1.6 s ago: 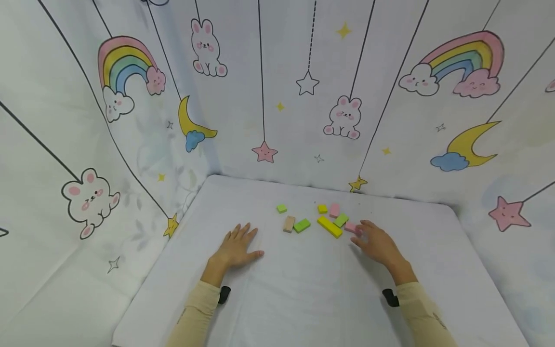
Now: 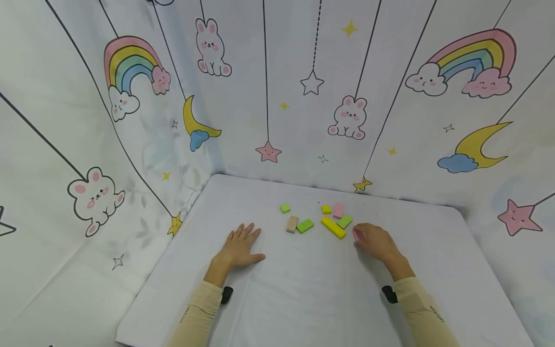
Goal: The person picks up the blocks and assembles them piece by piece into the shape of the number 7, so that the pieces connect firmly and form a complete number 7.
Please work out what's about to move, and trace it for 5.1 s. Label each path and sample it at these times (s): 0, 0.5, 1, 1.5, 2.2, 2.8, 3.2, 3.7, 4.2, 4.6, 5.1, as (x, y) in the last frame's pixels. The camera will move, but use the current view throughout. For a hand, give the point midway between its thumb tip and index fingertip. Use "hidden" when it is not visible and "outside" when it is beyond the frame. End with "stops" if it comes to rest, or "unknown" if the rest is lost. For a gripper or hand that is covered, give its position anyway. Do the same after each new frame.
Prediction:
long pink block: (356, 234) (357, 237) (355, 241) (349, 245) (340, 253) (334, 260) (331, 264) (326, 269) (323, 274) stops
right hand: (358, 235) (356, 238) (357, 238) (352, 243) (341, 252) (335, 258) (332, 263) (328, 267) (324, 272) (324, 273) (324, 268)

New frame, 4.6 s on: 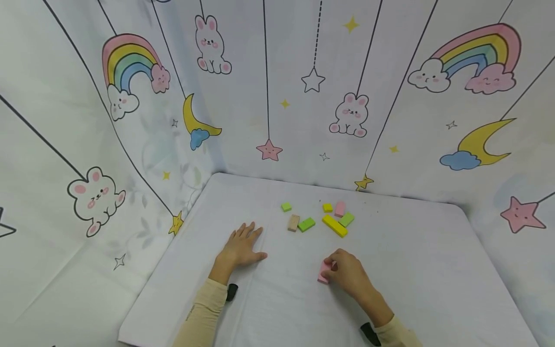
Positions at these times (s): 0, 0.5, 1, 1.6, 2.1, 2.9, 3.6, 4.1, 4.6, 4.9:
right hand: (325, 272) (326, 266) (344, 241) (349, 230) (349, 227) (344, 224) (345, 224) (348, 225) stops

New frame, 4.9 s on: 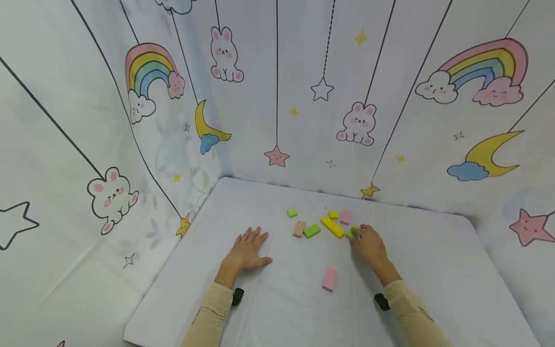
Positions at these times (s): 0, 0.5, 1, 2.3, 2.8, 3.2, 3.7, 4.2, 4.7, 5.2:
green rectangular block: (350, 234) (348, 237) (347, 240) (341, 248) (339, 250) (338, 252) (336, 255) (335, 257) stops
right hand: (355, 235) (354, 238) (351, 242) (345, 251) (343, 254) (341, 256) (340, 259) (339, 262) stops

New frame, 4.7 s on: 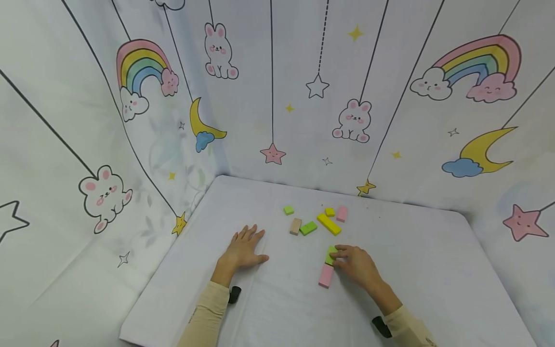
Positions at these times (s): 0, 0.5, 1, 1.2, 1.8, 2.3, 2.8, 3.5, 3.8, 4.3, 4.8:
left hand: (267, 244) (266, 244) (266, 245) (270, 246) (279, 250) (289, 250) (309, 259) (325, 272) (329, 274) stops
right hand: (335, 261) (335, 262) (334, 263) (334, 264) (332, 270) (337, 259) (350, 237) (353, 225) (352, 218) (346, 211) (346, 214)

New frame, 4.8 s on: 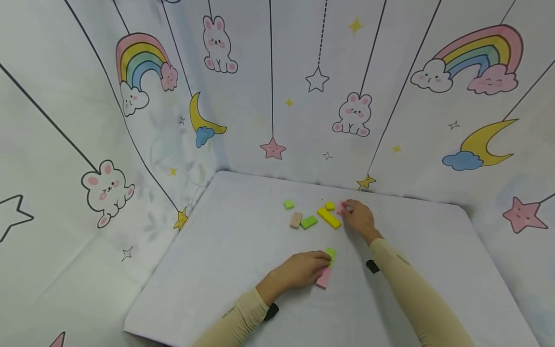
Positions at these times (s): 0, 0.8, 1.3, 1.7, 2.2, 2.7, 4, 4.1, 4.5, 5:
short pink block: (343, 207) (343, 209) (346, 213) (347, 216) (347, 219) (346, 224) (341, 233) (340, 233) (339, 234) (336, 237)
right hand: (346, 208) (348, 209) (350, 212) (351, 215) (352, 220) (351, 225) (345, 234) (345, 234) (342, 236) (340, 238)

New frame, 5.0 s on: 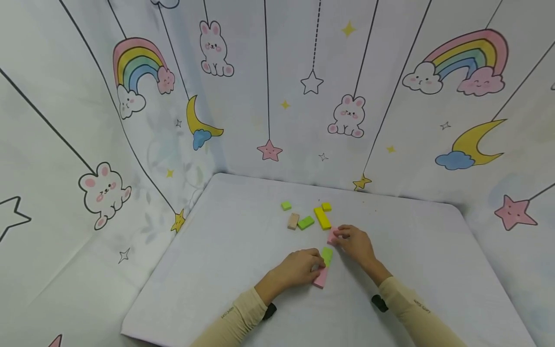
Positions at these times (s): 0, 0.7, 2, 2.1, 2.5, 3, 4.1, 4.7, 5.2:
right hand: (336, 238) (334, 240) (333, 243) (333, 243) (333, 244) (333, 243) (334, 222) (325, 216) (323, 217)

